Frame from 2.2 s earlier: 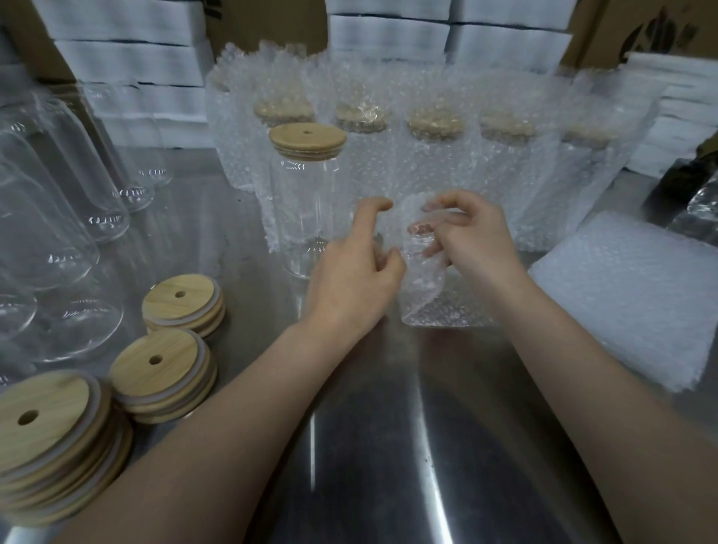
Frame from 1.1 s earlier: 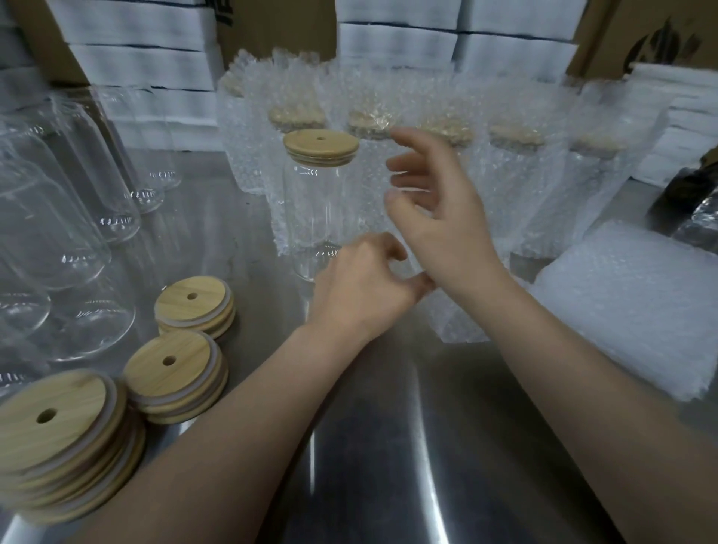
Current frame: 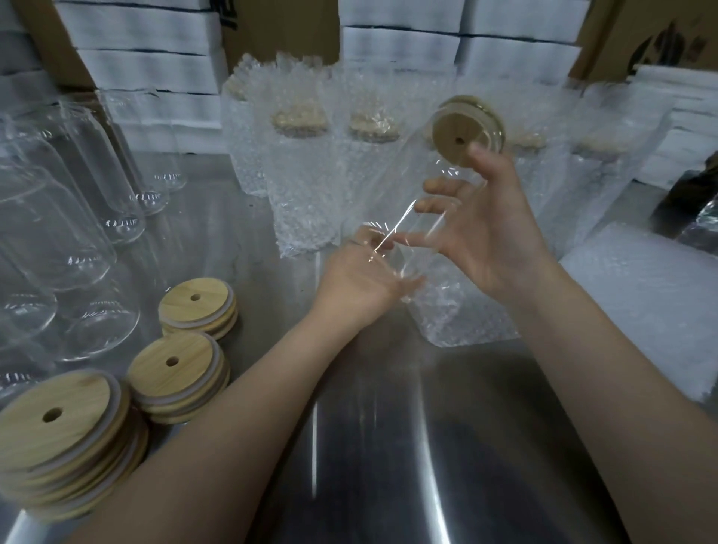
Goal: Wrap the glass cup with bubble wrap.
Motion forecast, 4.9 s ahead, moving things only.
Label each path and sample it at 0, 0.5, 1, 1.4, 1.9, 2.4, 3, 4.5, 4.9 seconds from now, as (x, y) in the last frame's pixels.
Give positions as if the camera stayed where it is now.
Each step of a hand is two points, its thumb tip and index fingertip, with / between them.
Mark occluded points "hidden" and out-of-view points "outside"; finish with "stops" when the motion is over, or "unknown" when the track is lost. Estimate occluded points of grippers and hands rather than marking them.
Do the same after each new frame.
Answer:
bubble wrap bag: (458, 303) (449, 297) (441, 294) (428, 312) (418, 309) (405, 303) (400, 266) (392, 247) (398, 228)
glass cup with wooden lid: (430, 188) (439, 189) (438, 192) (444, 192) (441, 195) (428, 196) (426, 199) (400, 231) (398, 234)
left hand: (426, 278)/(401, 246) (397, 286)/(390, 232) (409, 281)/(385, 218) (367, 206)/(357, 205) (409, 282)/(397, 216) (424, 256)/(380, 187) (436, 283)/(370, 174) (411, 236)/(389, 190) (409, 223)/(385, 180)
right hand: (454, 144)/(436, 151) (449, 163)/(490, 128) (426, 168)/(492, 111) (431, 171)/(498, 118) (440, 167)/(505, 124) (419, 180)/(474, 131) (414, 180)/(473, 120) (406, 189)/(421, 167) (495, 145)/(457, 127)

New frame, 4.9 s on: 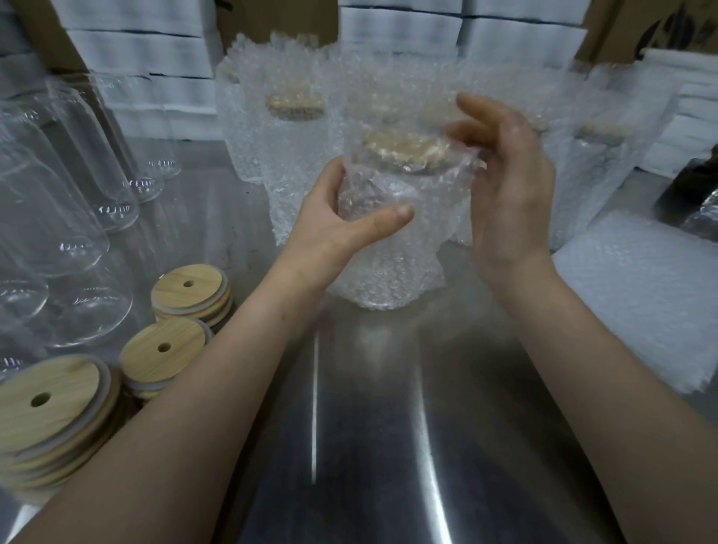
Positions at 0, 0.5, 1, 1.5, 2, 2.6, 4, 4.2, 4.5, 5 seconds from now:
bubble wrap bag: (395, 213) (391, 200) (390, 206) (388, 216) (386, 219) (364, 225) hidden (247, 132) (249, 141) (240, 139)
glass cup with wooden lid: (395, 219) (392, 221) (390, 223) (390, 221) (387, 219) (365, 215) hidden (247, 132) (249, 141) (240, 139)
left hand: (406, 206)/(381, 163) (363, 156)/(362, 138) (349, 147)/(338, 148) (345, 170)/(349, 156) (356, 176)/(352, 159) (395, 204)/(368, 147) unknown
right hand: (495, 126)/(456, 107) (458, 158)/(445, 108) (448, 139)/(451, 137) (452, 151)/(452, 132) (448, 166)/(432, 169) (422, 172)/(397, 154) (379, 229)/(358, 224) (377, 229)/(358, 224) (374, 231)/(355, 227) (374, 233)/(355, 231)

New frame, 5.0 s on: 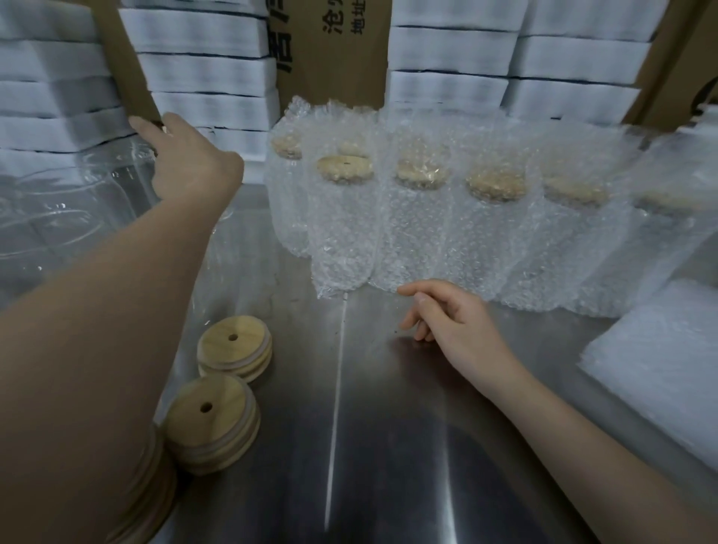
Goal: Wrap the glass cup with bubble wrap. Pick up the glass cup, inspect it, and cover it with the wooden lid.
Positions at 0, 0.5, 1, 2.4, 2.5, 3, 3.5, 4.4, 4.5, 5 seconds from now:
clear glass cup: (132, 207) (132, 207) (166, 210) (450, 288) (447, 285) (435, 284) (450, 288) (455, 290) (456, 292) (451, 297)
left hand: (211, 159)/(166, 128) (218, 183)/(174, 154) (205, 186)/(172, 153) (454, 183)/(408, 231) (423, 191)/(406, 224) (454, 263)/(397, 238) (455, 278)/(437, 248) (462, 271)/(431, 243) (455, 266)/(438, 247) (424, 254)/(410, 233)
right hand: (415, 293)/(397, 291) (412, 297)/(396, 294) (412, 299)/(396, 295) (475, 241)/(414, 250) (475, 241)/(414, 254) (463, 246)/(435, 243) (495, 237)/(433, 244) (506, 226)/(447, 236) (508, 231)/(441, 243) (480, 243)/(433, 264)

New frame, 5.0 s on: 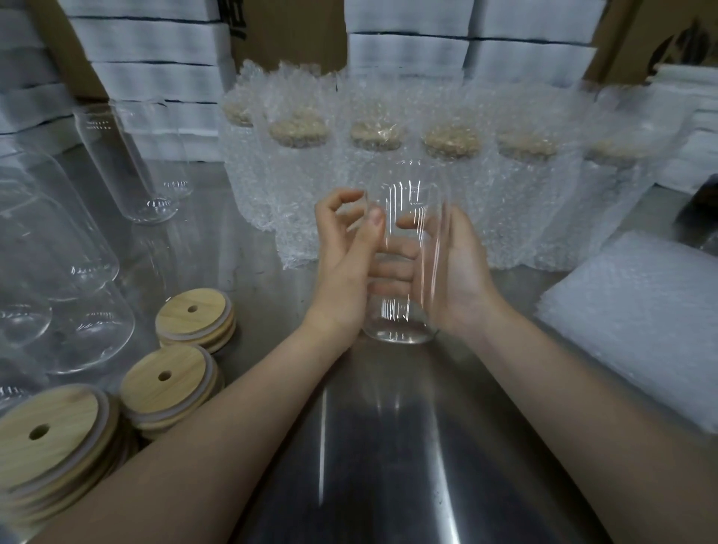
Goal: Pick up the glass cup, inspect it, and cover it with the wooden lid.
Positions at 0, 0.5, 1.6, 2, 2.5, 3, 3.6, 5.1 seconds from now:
clear glass cup: (404, 249) (405, 250) (408, 251) (405, 250) (409, 252) (412, 249) (406, 256) (388, 228)
left hand: (378, 210)/(365, 192) (430, 244)/(379, 198) (382, 214)/(376, 194) (420, 239)/(394, 199) (426, 222)/(423, 207) (396, 208)/(403, 198) (409, 209)/(418, 207) (433, 270)/(382, 182)
right hand: (437, 201)/(393, 225) (449, 196)/(407, 208) (454, 196)/(394, 210) (450, 185)/(407, 195) (441, 200)/(406, 224) (465, 187)/(409, 202) (462, 182)/(413, 207) (437, 193)/(411, 185)

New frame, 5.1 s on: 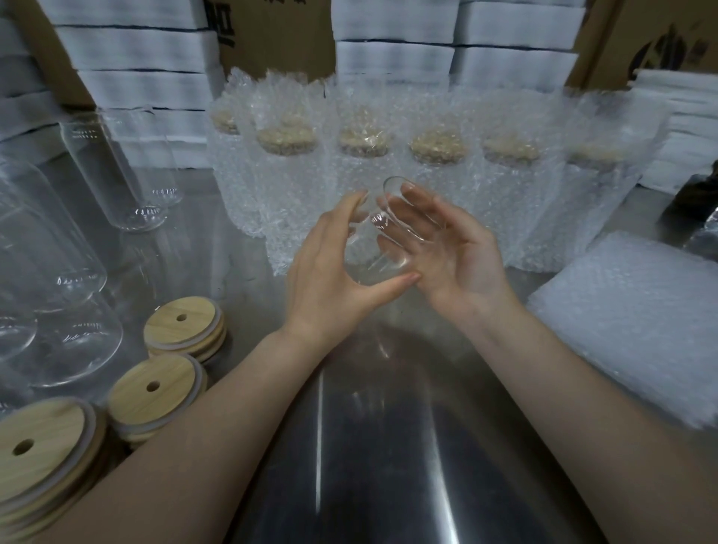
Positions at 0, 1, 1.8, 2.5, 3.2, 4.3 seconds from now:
clear glass cup: (376, 233) (379, 242) (365, 227) (385, 247) (371, 226) (317, 230)
left hand: (421, 274)/(369, 188) (417, 268)/(381, 193) (410, 258)/(344, 181) (420, 282)/(385, 197) (406, 244)/(330, 181) (294, 199)/(343, 215)
right hand: (424, 198)/(398, 191) (404, 212)/(406, 201) (420, 225)/(388, 187) (436, 199)/(424, 214) (438, 178)/(400, 185) (373, 226)/(365, 194)

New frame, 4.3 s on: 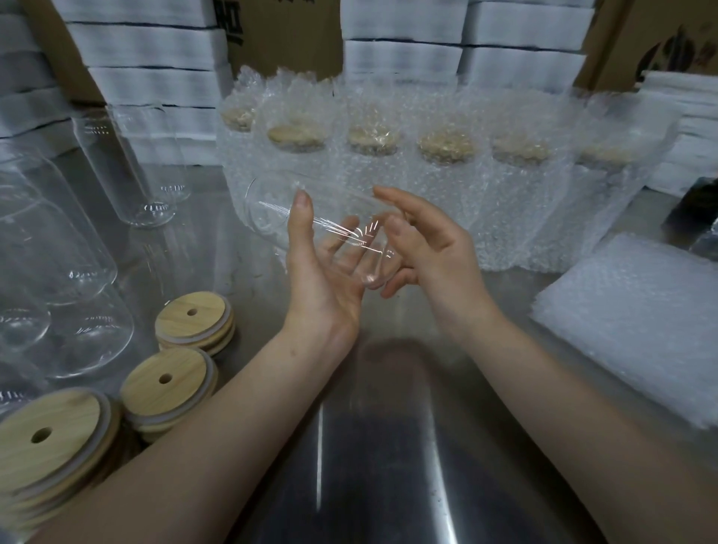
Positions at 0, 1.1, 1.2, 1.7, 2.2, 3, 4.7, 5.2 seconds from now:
clear glass cup: (328, 227) (315, 240) (314, 239) (325, 247) (323, 243) (343, 217) hidden hidden
left hand: (305, 196)/(352, 213) (266, 213)/(335, 231) (264, 213)/(321, 229) (274, 222)/(331, 241) (276, 226)/(328, 243) (363, 211)/(299, 182) unknown
right hand: (383, 223)/(375, 192) (351, 285)/(349, 194) (344, 289)/(348, 192) (325, 276)/(375, 215) (392, 212)/(383, 206) (412, 217)/(396, 233) unknown

